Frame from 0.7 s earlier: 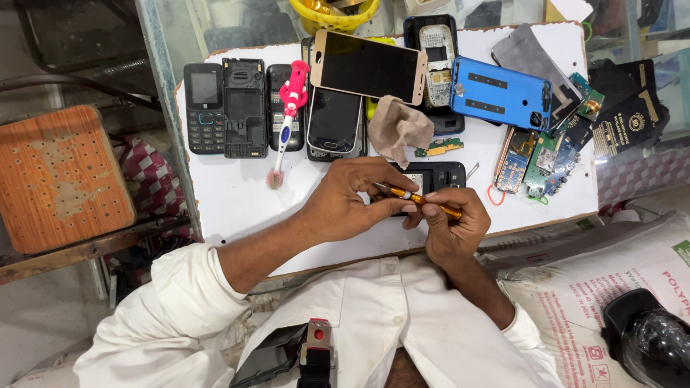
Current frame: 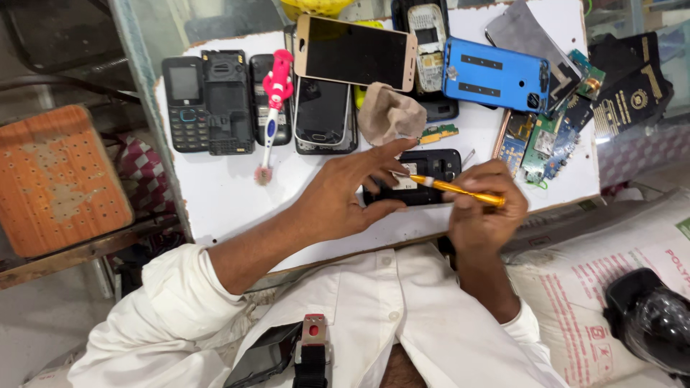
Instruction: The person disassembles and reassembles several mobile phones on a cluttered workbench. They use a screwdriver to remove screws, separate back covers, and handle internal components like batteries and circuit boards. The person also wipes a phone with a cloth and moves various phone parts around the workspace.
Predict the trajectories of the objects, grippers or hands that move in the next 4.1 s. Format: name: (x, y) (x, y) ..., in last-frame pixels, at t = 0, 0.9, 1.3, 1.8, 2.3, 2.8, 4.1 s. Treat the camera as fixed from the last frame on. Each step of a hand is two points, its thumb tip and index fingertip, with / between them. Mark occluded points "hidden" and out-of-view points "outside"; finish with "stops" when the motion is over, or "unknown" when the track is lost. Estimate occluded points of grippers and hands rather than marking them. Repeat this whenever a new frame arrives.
orange precision screwdriver: (451, 189) (469, 205) (440, 204) (432, 208) (423, 201) (458, 200) (457, 166)
left hand: (399, 213)/(410, 145) (386, 220)/(397, 150) (384, 222)/(391, 164) (385, 223)/(388, 168) (385, 223)/(387, 169) (392, 218)/(392, 190) (396, 208)/(398, 199)
right hand: (461, 197)/(466, 185) (465, 213)/(512, 205) (430, 211)/(475, 199) (417, 211)/(441, 202) (403, 223)/(441, 197) (442, 205)/(495, 191) (451, 172)/(483, 129)

